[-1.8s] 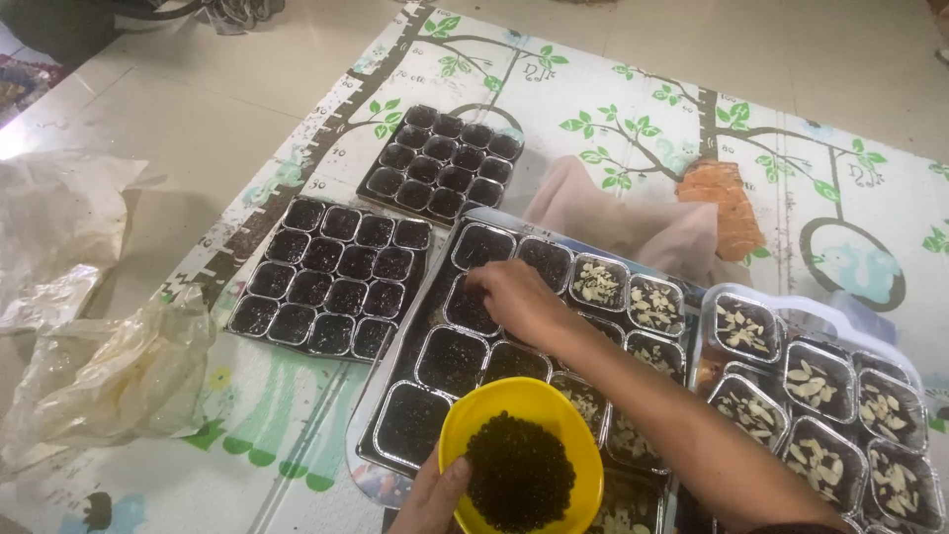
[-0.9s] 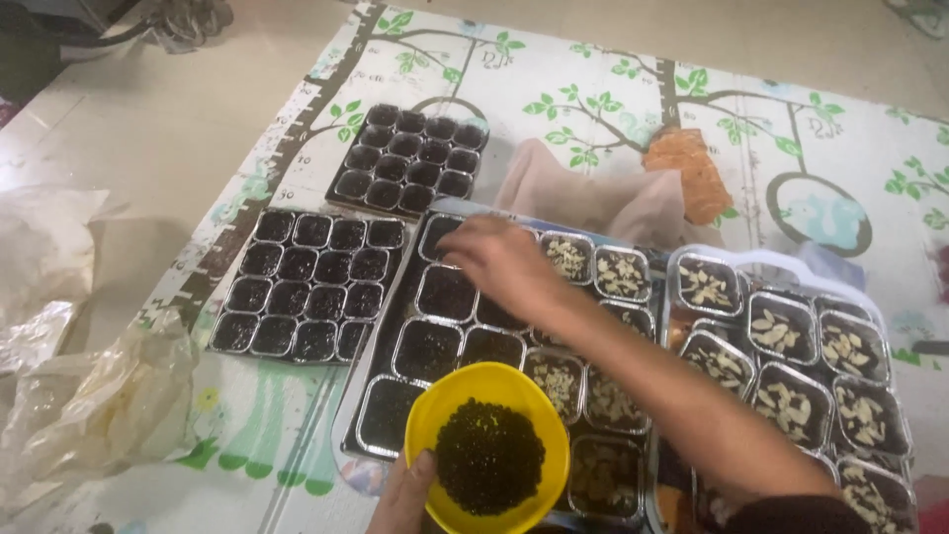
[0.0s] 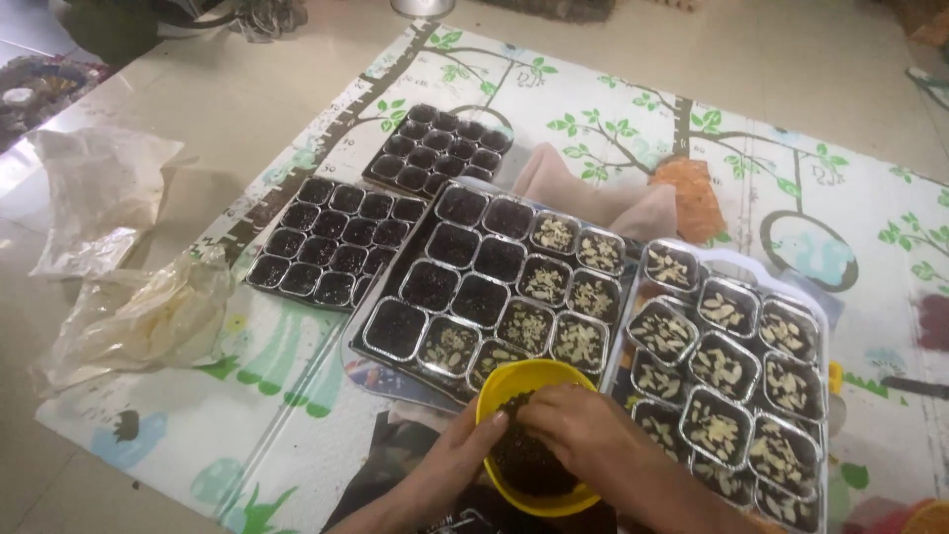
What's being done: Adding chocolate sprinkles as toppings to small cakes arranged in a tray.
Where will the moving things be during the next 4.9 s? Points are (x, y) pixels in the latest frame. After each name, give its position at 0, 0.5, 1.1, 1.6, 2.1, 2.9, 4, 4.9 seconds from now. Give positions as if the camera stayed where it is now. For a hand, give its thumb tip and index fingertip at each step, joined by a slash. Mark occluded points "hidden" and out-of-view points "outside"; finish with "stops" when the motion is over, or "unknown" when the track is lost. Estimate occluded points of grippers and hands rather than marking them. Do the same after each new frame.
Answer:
yellow bowl of chocolate sprinkles: (540, 436) (522, 412) (458, 366) (454, 373) (457, 372) (481, 350) (485, 335) (483, 340)
left hand: (500, 415)/(517, 394) (480, 395)/(491, 371) (419, 367)/(429, 357) (413, 371)/(426, 360) (417, 376)/(431, 360) (447, 351)/(460, 338) (445, 340)/(451, 321) (445, 345)/(452, 326)
right hand: (533, 431)/(520, 421) (531, 414)/(513, 402) (513, 202)/(510, 193) (531, 197)/(523, 200) (508, 200)/(499, 198) (491, 380)/(475, 365) (499, 203)/(494, 195) (521, 192)/(515, 203)

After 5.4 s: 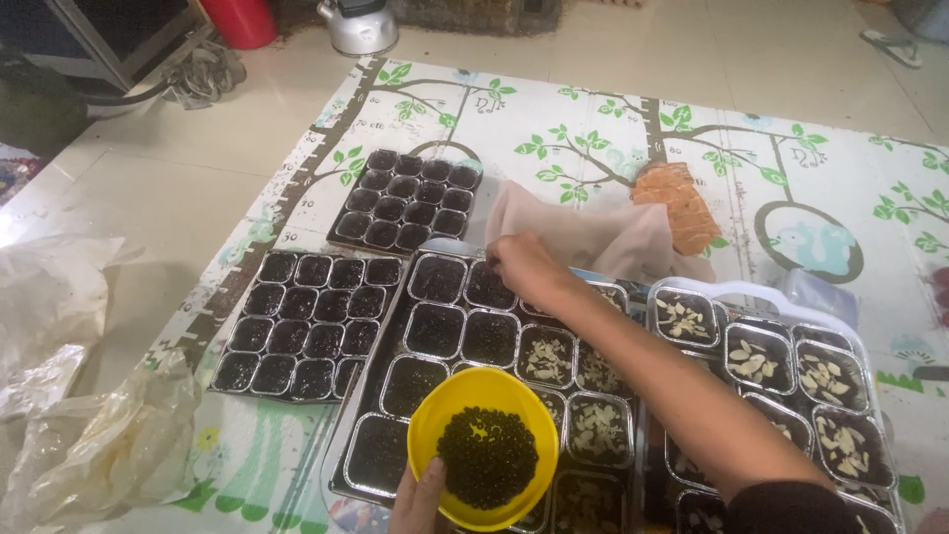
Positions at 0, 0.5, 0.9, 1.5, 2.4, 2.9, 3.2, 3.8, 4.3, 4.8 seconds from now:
yellow bowl of chocolate sprinkles: (482, 448) (484, 439) (490, 436) (490, 449) (482, 460) (504, 500) outside outside (501, 500) (460, 439)
left hand: (440, 467)/(444, 433) (444, 457)/(454, 429) (446, 452)/(454, 425) (447, 463)/(457, 429) (440, 478)/(447, 436) (459, 518)/(474, 480) outside/(536, 516) outside (470, 525)/(462, 455) (424, 462)/(424, 415)
right hand: (492, 267)/(490, 272) (505, 467)/(493, 462) (497, 321)/(484, 316) (506, 277)/(499, 272) (524, 268)/(490, 257) (573, 314)/(553, 304) outside outside (506, 507)/(487, 492) (447, 330)/(442, 317)

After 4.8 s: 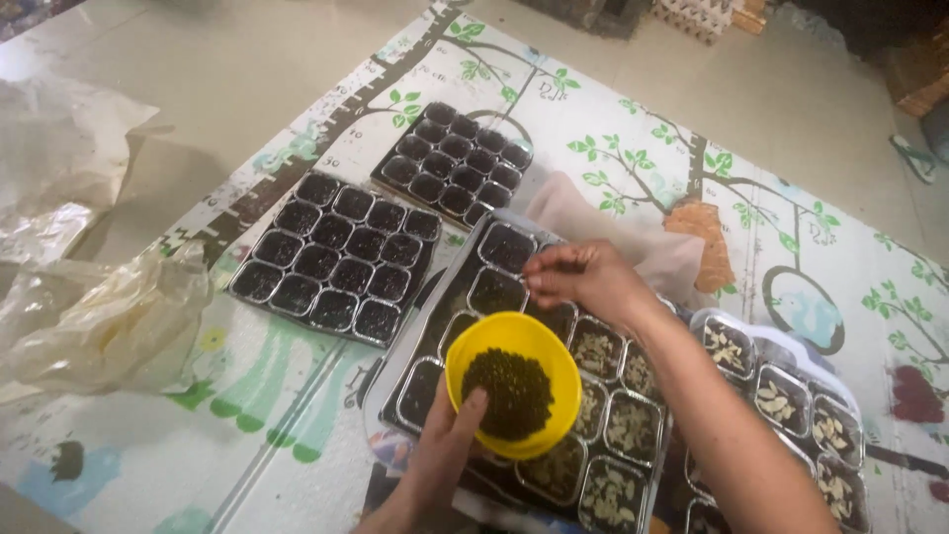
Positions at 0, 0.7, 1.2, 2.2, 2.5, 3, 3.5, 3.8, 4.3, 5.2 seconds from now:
yellow bowl of chocolate sprinkles: (513, 384) (529, 408) (528, 409) (517, 391) (505, 374) (509, 387) stops
left hand: (480, 395)/(478, 355) (497, 411)/(498, 371) (496, 415)/(495, 375) (481, 397)/(477, 370) (467, 381)/(470, 355) (472, 392)/(472, 357) (470, 396)/(475, 363) (469, 397)/(474, 364) (470, 396)/(473, 359) (466, 395)/(465, 358)
right hand: (534, 283)/(526, 271) (522, 232)/(514, 225) (515, 236)/(504, 225) (532, 413)/(510, 400) (534, 273)/(522, 258) (528, 235)/(520, 234) (527, 222)/(514, 213) (525, 221)/(512, 210) (514, 221)/(503, 210) (530, 373)/(524, 373)

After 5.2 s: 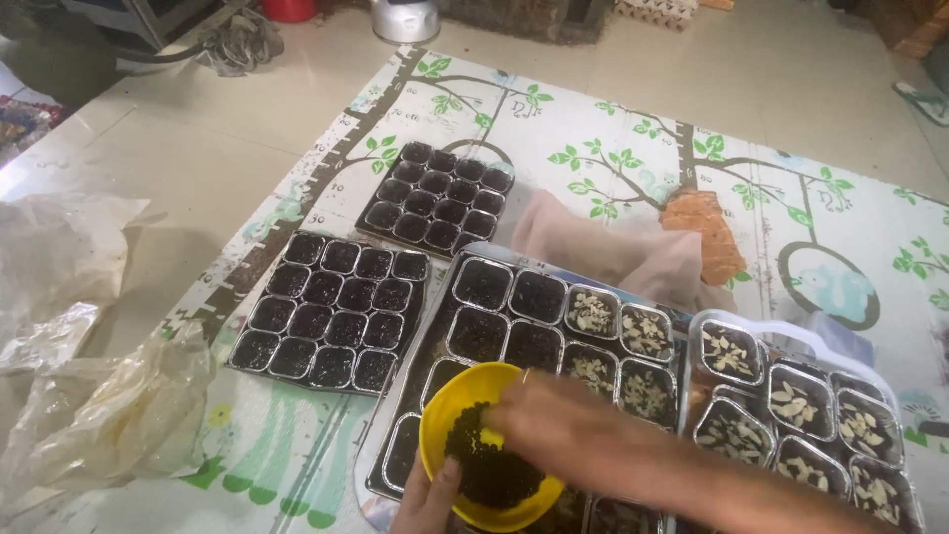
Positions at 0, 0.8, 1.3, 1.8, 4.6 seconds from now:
right hand: (507, 439)/(501, 440) (501, 287)/(486, 280) (515, 285)/(487, 277) (543, 283)/(495, 276) outside

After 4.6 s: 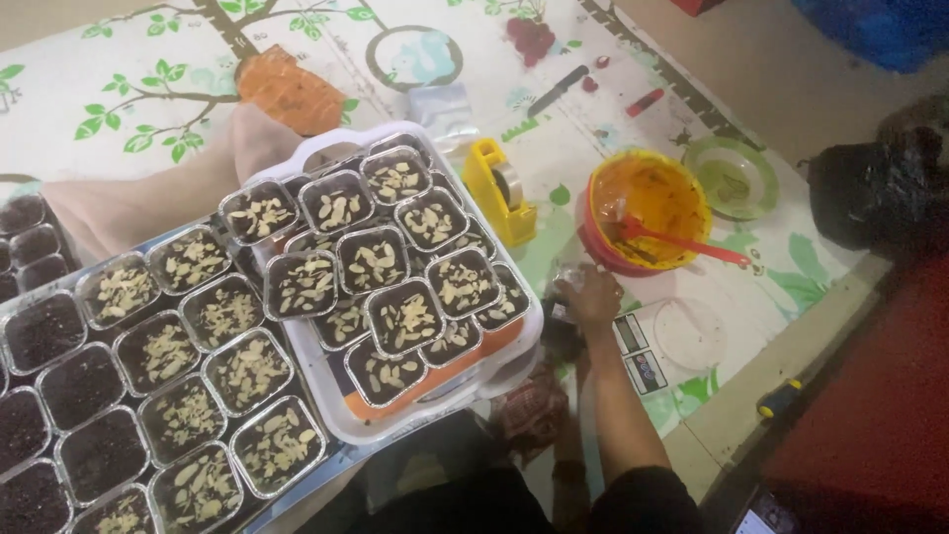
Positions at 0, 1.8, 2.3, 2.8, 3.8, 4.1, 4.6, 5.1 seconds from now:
white plastic tray of stacked almond cakes: (389, 279) (389, 279) (389, 279) (389, 279) (394, 282) (412, 286) (377, 305) (352, 273)
clear plastic bag of chocolate sprinkles: (562, 309) outside hidden hidden hidden outside stops
right hand: (560, 280)/(587, 262) outside unknown

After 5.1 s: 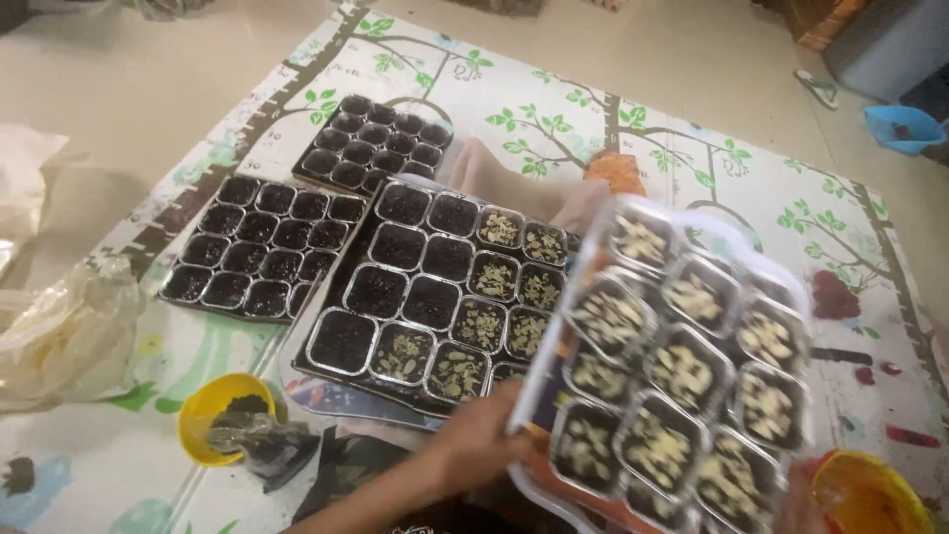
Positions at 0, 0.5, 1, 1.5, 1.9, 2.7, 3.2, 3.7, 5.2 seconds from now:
white plastic tray of stacked almond cakes: (670, 378) (503, 333) (558, 332) (468, 334) (503, 367) (690, 413) (697, 416) (683, 380) (683, 380)
dark baking tray of plain and almond cakes: (445, 300) (445, 300) (445, 300) (576, 353) (620, 371) (557, 420) (577, 406) stops
left hand: (544, 443)/(552, 402) (374, 409)/(380, 391) unknown
right hand: (727, 522)/(730, 502) (602, 369)/(594, 365) (618, 362)/(605, 380) (621, 357)/(605, 356) (649, 369)/(627, 380) (826, 441)/(802, 458) (844, 449)/(829, 467) (729, 324)/(727, 320) unknown

